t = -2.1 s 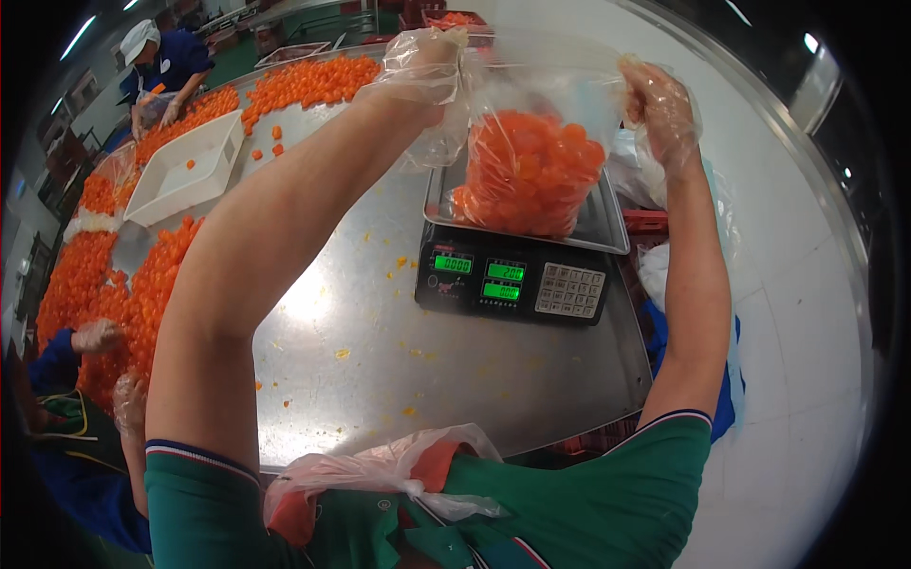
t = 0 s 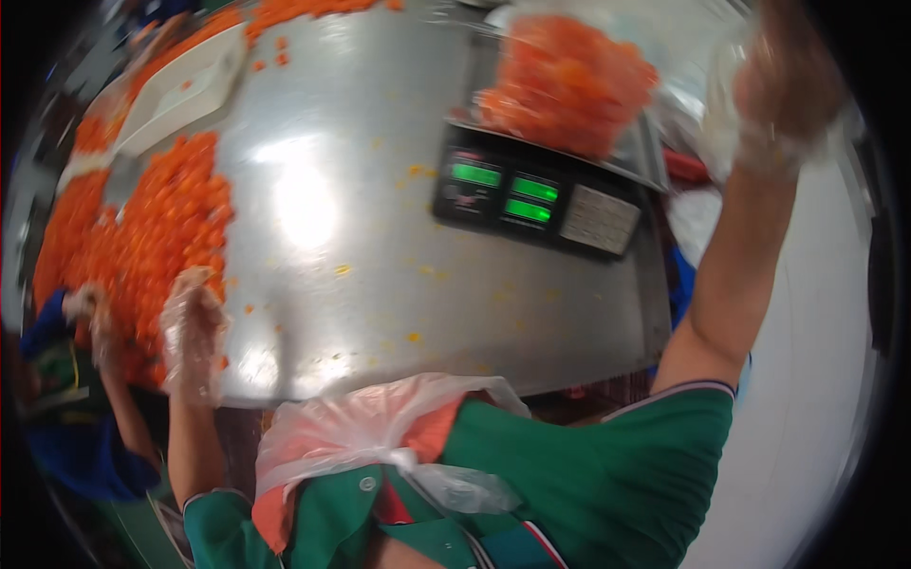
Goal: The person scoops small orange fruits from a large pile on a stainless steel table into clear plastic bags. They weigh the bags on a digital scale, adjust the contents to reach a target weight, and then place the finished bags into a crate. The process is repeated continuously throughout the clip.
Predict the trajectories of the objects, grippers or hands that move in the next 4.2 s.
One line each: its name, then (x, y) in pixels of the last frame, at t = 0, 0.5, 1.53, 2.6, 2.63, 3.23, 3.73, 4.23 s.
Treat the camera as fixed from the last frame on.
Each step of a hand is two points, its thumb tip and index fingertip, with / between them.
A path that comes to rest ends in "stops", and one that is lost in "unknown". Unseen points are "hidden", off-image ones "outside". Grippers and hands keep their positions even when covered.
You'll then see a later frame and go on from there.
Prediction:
clear zip bag filled with orange fruits: (567, 83) (567, 83) (567, 83) (590, 95) (584, 93) (600, 82) (595, 71) (570, 68)
left hand: (198, 275)/(207, 270) (230, 341)/(246, 335) (207, 327)/(222, 316) (222, 313)/(246, 305) (223, 307)/(250, 302) (220, 306)/(239, 299) stops

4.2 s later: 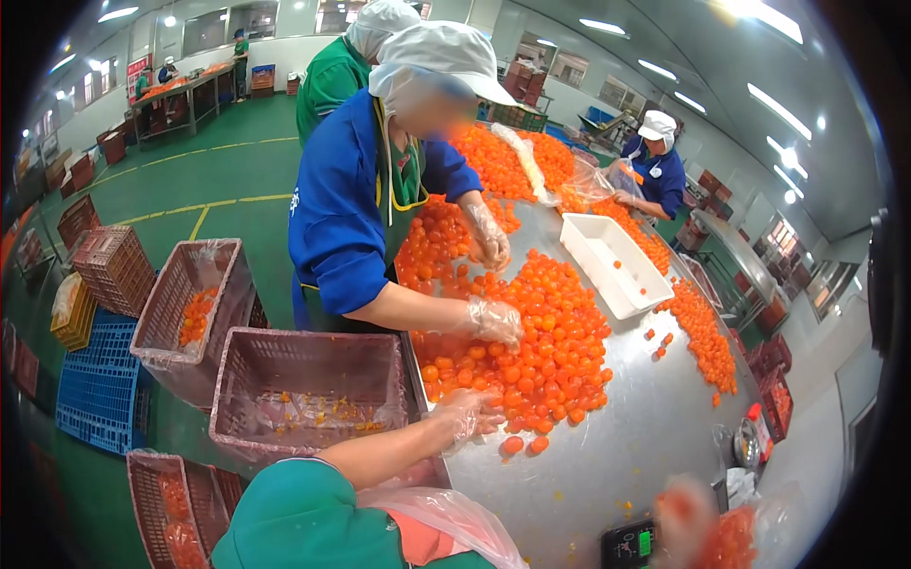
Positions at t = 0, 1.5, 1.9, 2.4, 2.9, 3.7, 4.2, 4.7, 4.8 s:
clear zip bag filled with orange fruits: (737, 538) (737, 538) (720, 548) (721, 541) (726, 546) (634, 475) (569, 493) (563, 490) (563, 485)
left hand: (495, 393)/(495, 397) (464, 373)/(473, 385) (468, 374)/(474, 386) (462, 375)/(470, 386) (480, 388)/(481, 396) (536, 455)/(543, 397) (583, 439)/(590, 429) (576, 409)/(575, 425) (581, 401)/(582, 419)
right hand: (656, 505)/(668, 498) (609, 534)/(641, 518) (757, 564)/(767, 564) unknown

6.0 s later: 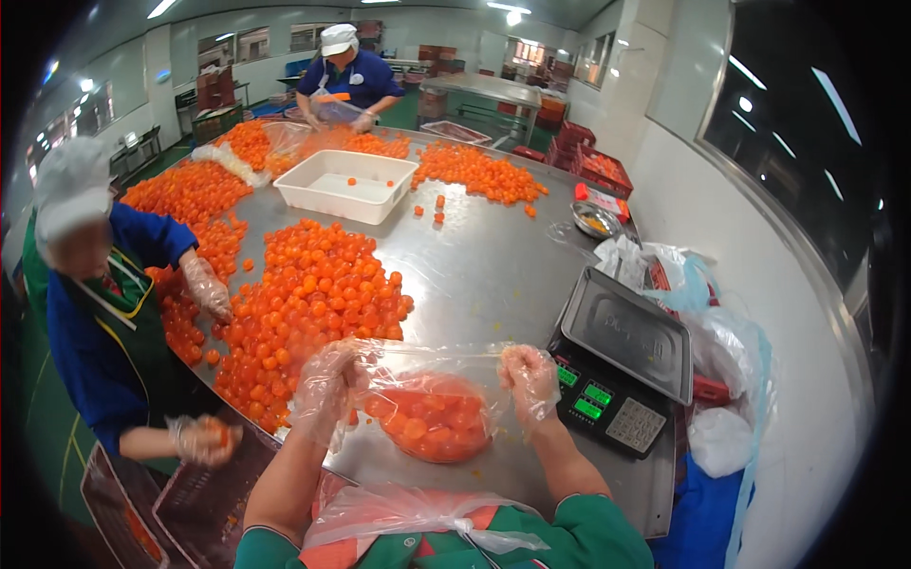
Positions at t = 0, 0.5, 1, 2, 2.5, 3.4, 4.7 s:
clear zip bag filled with orange fruits: (431, 408) (443, 415) (450, 429) (453, 434) (450, 430) (438, 414) (443, 425)
left hand: (346, 345)/(355, 347) (444, 375)/(462, 327) (475, 382)/(487, 372) (487, 397)/(484, 386) (477, 391)/(471, 382) (404, 368)/(397, 365) (434, 388)/(446, 359)
right hand: (506, 356)/(503, 363) (488, 382)/(492, 365) (496, 391)/(493, 372) (515, 381)/(508, 383) (523, 379)/(518, 385) (530, 372)/(527, 386) (496, 386)/(490, 392)

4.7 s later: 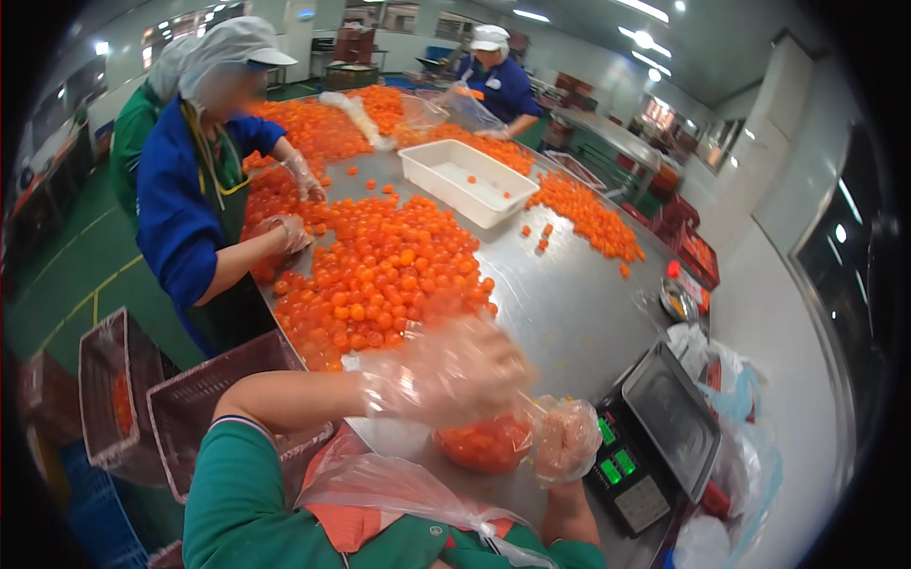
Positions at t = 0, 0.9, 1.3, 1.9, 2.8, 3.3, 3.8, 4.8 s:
clear zip bag filled with orange fruits: (485, 434) (483, 434) (479, 417) (456, 392) (488, 377) (525, 405) (487, 373) outside
left hand: (504, 396)/(528, 373) (491, 404)/(487, 391) (415, 341)/(405, 337) (404, 322)/(394, 321) (472, 414)/(478, 394) (487, 417)/(495, 387) (432, 447)/(441, 380) outside
right hand: (554, 416)/(547, 419) (539, 427)/(542, 412) (543, 427)/(554, 410) (463, 380)/(476, 353) (464, 367)/(483, 333) (522, 389)/(549, 354) (456, 398)/(484, 347) outside

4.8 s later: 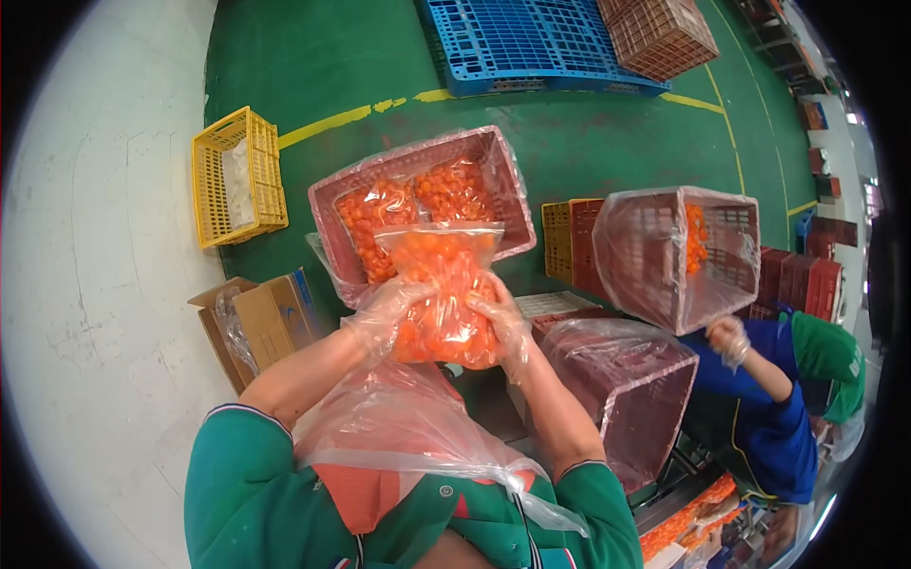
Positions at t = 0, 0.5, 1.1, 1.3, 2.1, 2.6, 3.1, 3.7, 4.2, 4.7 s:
clear zip bag filled with orange fruits: (443, 296) (446, 224) (393, 230) stops
left hand: (435, 284)/(441, 275) (438, 211)/(444, 211) (402, 265)/(401, 269) (431, 276)/(428, 278) (583, 556)/(587, 558) (599, 539)/(600, 540) (598, 543)/(599, 541) (585, 554)/(587, 549) stops
right hand: (467, 297)/(477, 271) (466, 215)/(471, 192) (500, 382)/(511, 374) (526, 420)/(539, 408) outside outside outside outside outside outside

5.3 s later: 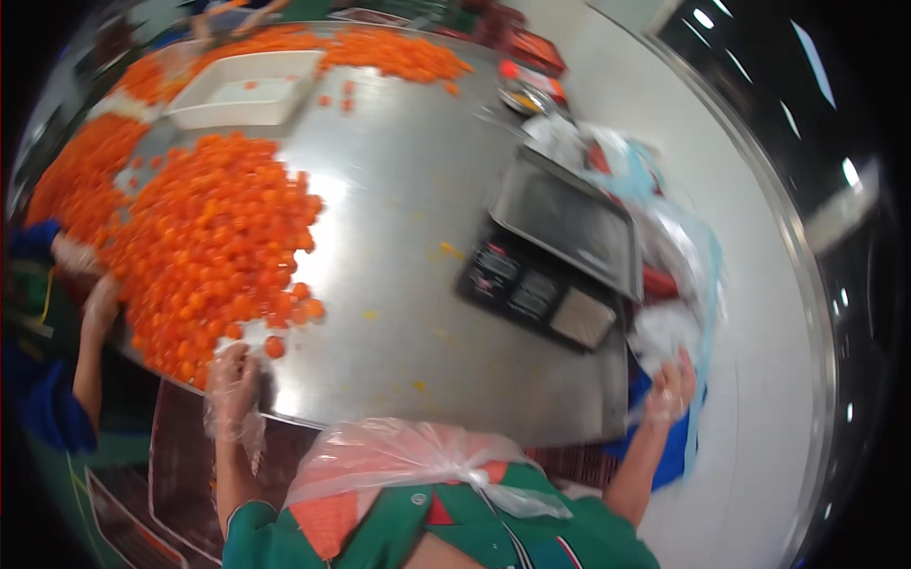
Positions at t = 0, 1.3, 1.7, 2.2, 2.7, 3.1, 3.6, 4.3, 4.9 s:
empty clear zip bag: hidden (273, 303) (259, 305) (273, 273) (289, 248) (296, 259) (322, 267) (313, 264) (318, 259)
empty clear zip bag: hidden (260, 326) (220, 353) (210, 318) (361, 314) (620, 231) (570, 259) stops
left hand: (249, 359)/(245, 348) (280, 347)/(292, 349) (293, 337)/(305, 346) (323, 333)/(330, 330) (317, 322)/(321, 331) (292, 315)/(299, 325) (318, 328)/(326, 333) (320, 322)/(326, 313) (317, 317)/(323, 310)
right hand: (669, 363)/(679, 348) (381, 372)/(366, 372) (345, 369)/(325, 342) (342, 350)/(326, 334) (380, 284)/(375, 291) (665, 273)/(666, 273) (542, 243)/(550, 215) (332, 327)/(317, 321) (331, 321)/(317, 320)

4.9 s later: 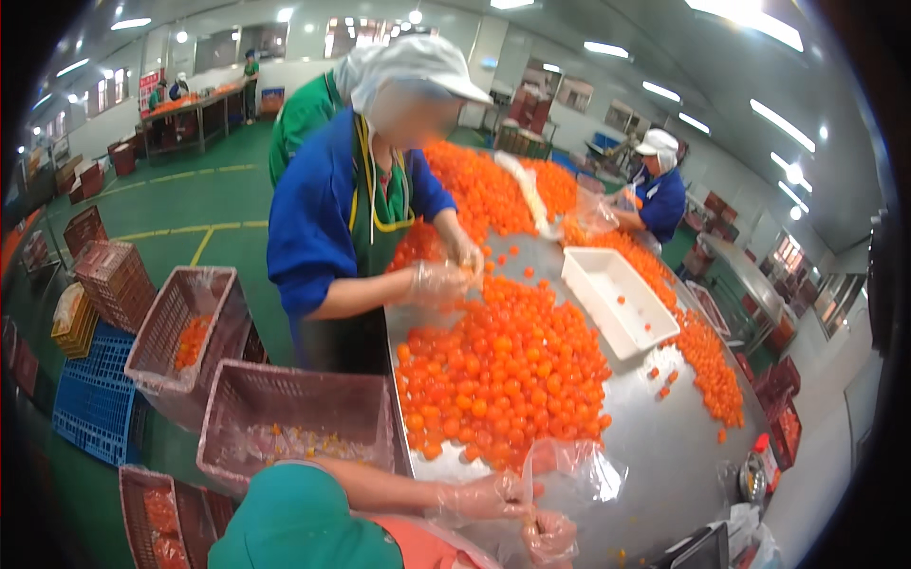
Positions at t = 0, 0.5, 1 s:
empty clear zip bag: (569, 486) (560, 488) (551, 489)
left hand: (525, 514)/(529, 512) (518, 518)/(528, 513) (503, 511)/(496, 511)

